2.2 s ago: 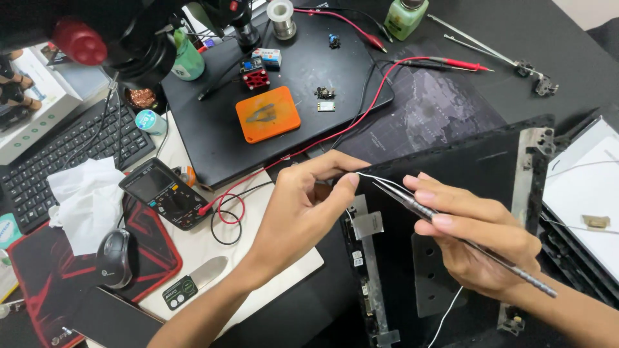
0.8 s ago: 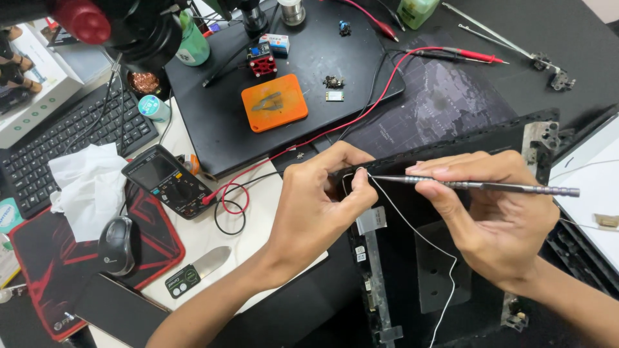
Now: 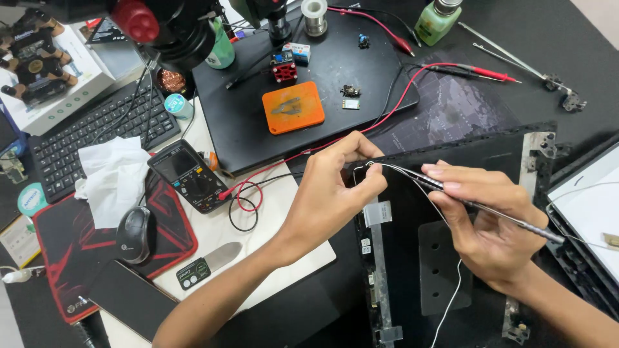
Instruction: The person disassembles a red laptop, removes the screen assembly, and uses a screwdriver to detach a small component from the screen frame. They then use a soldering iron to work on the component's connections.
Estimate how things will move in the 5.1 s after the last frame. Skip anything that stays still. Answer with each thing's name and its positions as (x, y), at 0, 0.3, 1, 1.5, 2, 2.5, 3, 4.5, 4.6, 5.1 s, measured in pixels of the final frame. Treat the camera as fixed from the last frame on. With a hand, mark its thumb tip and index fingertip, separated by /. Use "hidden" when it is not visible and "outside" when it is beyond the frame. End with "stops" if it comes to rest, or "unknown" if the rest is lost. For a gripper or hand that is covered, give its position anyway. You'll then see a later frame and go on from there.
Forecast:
black laptop screen back cover: (453, 246) (451, 245) (449, 245) (448, 244) (449, 249) (450, 246) (450, 247) (437, 262) (435, 261) (424, 255)
thin metal precision tool: (472, 203) (486, 206) (480, 216) (471, 226) (458, 241) (433, 239) (438, 239) (442, 241) (443, 239) (457, 227)
white antenna wire: (460, 261) (461, 255) (472, 275) (467, 270) (471, 283) (457, 298) (460, 292) (470, 285) (467, 282) (456, 263)
left hand: (380, 169)/(376, 166) (374, 173)/(374, 167) (373, 173)/(385, 161) (374, 173)/(385, 162) (375, 176)/(381, 165) (375, 175)/(383, 165) (376, 176)/(384, 166) (380, 181)/(372, 181) (377, 183)/(370, 182) (369, 182)/(369, 176)
right hand: (433, 195)/(457, 183) (445, 191)/(470, 181) (437, 202)/(460, 190) (430, 208)/(446, 201) (425, 221)/(441, 211) (409, 214)/(421, 221) (410, 213)/(421, 219) (418, 222)/(420, 219) (416, 221)/(420, 218) (426, 208)/(439, 205)

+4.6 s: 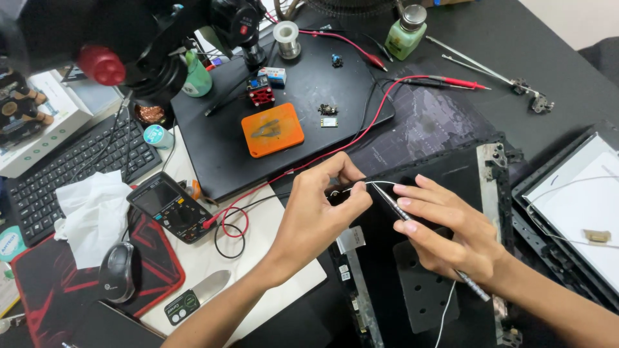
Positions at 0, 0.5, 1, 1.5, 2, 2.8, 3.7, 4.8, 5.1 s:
black laptop screen back cover: (424, 263) (413, 258) (416, 247) (424, 255) (422, 266) (414, 271) (413, 271) (413, 274) (411, 276)
thin metal precision tool: (430, 242) (444, 229) (444, 226) (431, 231) (413, 213) stops
white antenna wire: (455, 282) (444, 265) (448, 256) (456, 266) (440, 257) (432, 258) (430, 256) (435, 260) (434, 260)
left hand: (366, 189)/(359, 189) (357, 189)/(357, 183) (366, 181)/(363, 168) (373, 178)/(366, 174) (369, 179)/(364, 176) (379, 231)/(375, 198) (377, 230)/(375, 199) (371, 231)/(365, 198) (371, 224)/(364, 193)
right hand: (404, 225)/(408, 222) (413, 212)/(425, 208) (417, 212)/(425, 207) (403, 215)/(411, 211) (404, 203)/(400, 197) (400, 214)/(396, 203) stops

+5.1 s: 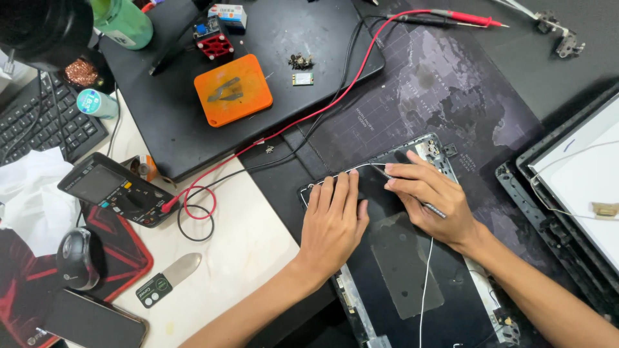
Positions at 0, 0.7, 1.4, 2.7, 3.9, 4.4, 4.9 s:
black laptop screen back cover: (407, 259) (410, 256) (412, 262) (416, 257) (371, 74) (382, 70) (365, 90)
thin metal precision tool: (408, 191) (413, 189) (421, 184) (445, 192) (337, 84) (336, 97) (338, 98)
white antenna wire: (431, 241) (438, 241) (443, 241) (451, 237) (331, 15) (324, 51) (332, 64)
left hand: (363, 204)/(352, 172) (368, 205)/(355, 174) (369, 201)/(359, 176) (365, 183)/(369, 178) (259, 133)/(260, 102) (258, 135)/(253, 92) (267, 139)/(268, 81)
right hand: (395, 187)/(391, 183) (399, 189)/(395, 184) (403, 184)/(403, 177) (417, 193)/(422, 185) (327, 92)/(332, 81) (326, 99)/(334, 88) (324, 105)/(335, 94)

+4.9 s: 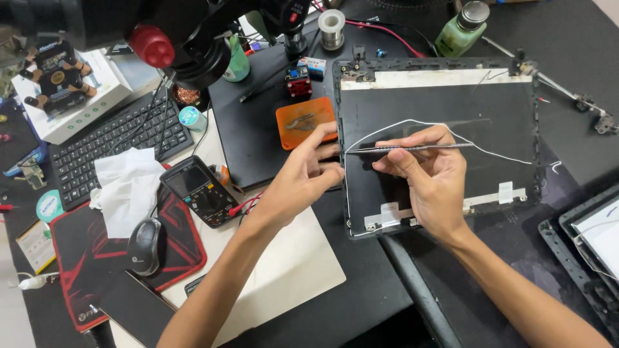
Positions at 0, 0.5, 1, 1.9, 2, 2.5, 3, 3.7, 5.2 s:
black laptop screen back cover: (438, 145) (452, 139) (470, 134) (465, 135) (464, 135) (461, 141) (447, 153) (470, 152) (472, 149)
thin metal precision tool: (410, 148) (409, 152) (416, 156) (428, 146) (430, 146) (421, 155) (419, 155) (419, 161) (433, 151)
white antenna wire: (412, 121) (417, 111) (427, 115) (429, 114) (429, 117) (417, 142) (419, 136) (414, 135) (409, 121)
left hand: (343, 173)/(350, 126) (343, 167)/(351, 129) (346, 165)/(354, 132) (353, 165)/(357, 129) (352, 166)/(356, 130) (349, 167)/(353, 138) (351, 164)/(351, 148) (351, 173)/(357, 154) (348, 164)/(351, 155)
right hand: (397, 152)/(407, 145) (394, 155)/(407, 149) (400, 158)/(412, 149) (416, 147)/(429, 140) (416, 146)/(430, 141) (407, 160)/(421, 152) (405, 159)/(416, 153) (403, 165)/(412, 157) (418, 154)/(432, 140)

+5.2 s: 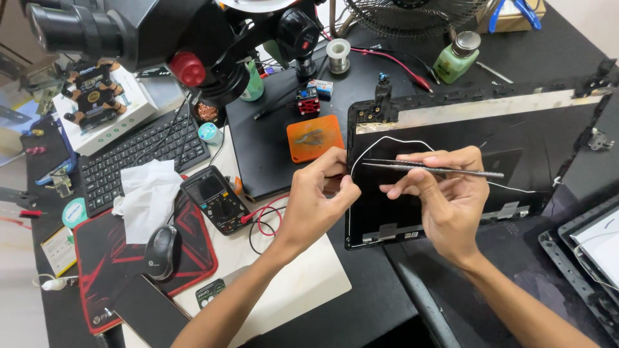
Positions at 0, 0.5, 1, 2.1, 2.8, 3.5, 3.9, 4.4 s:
white antenna wire: (410, 141) (412, 144) (417, 153) (413, 157) (410, 150) (422, 155) (395, 154) (394, 155)
left hand: (352, 180)/(355, 171) (354, 184)/(359, 163) (356, 183)/(366, 146) (360, 181)/(363, 158) (359, 175)/(360, 165) (358, 178)/(361, 165) (357, 176)/(364, 145) (355, 171)/(364, 152)
right hand: (418, 172)/(432, 159) (423, 169)/(436, 157) (419, 173)/(432, 162) (409, 175)/(421, 169) (417, 173)/(430, 163) (425, 163)/(440, 153) (420, 168)/(434, 157) (410, 173)/(424, 164)

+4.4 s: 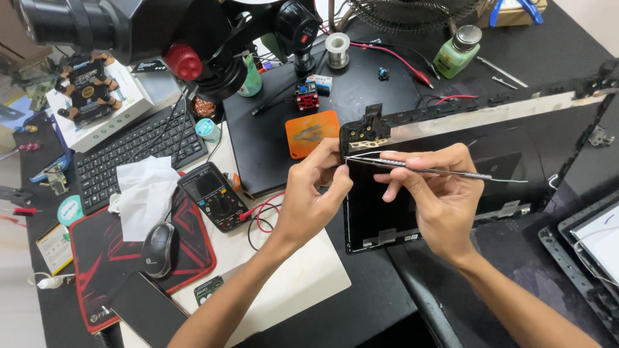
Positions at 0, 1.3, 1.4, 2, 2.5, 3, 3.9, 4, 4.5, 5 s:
black laptop screen back cover: (467, 169) (462, 173) (461, 172) (464, 171) (461, 172) (460, 171) (453, 178) (455, 177) stops
thin metal precision tool: (419, 168) (433, 170) (436, 172) (423, 178) (446, 164) (433, 160) (426, 159) (426, 160) (424, 164) (442, 164)
white antenna wire: (387, 152) (397, 145) (396, 147) (396, 148) (391, 149) (381, 164) (377, 156) (378, 156) (382, 161) (386, 156)
left hand: (348, 169)/(356, 150) (348, 165)/(358, 160) (348, 165)/(357, 160) (346, 164)/(351, 165) (346, 166)/(352, 164) (345, 166)/(351, 163) (347, 173)/(352, 145) (347, 173)/(353, 147) (344, 171)/(353, 155) (342, 168)/(351, 154)
right hand: (403, 170)/(417, 161) (412, 170)/(429, 159) (412, 170)/(429, 159) (405, 177)/(419, 167) (419, 165)/(439, 153) (410, 165)/(428, 153) (406, 162)/(422, 153) (405, 163)/(422, 154) (401, 167)/(419, 156) (418, 169)/(439, 155)

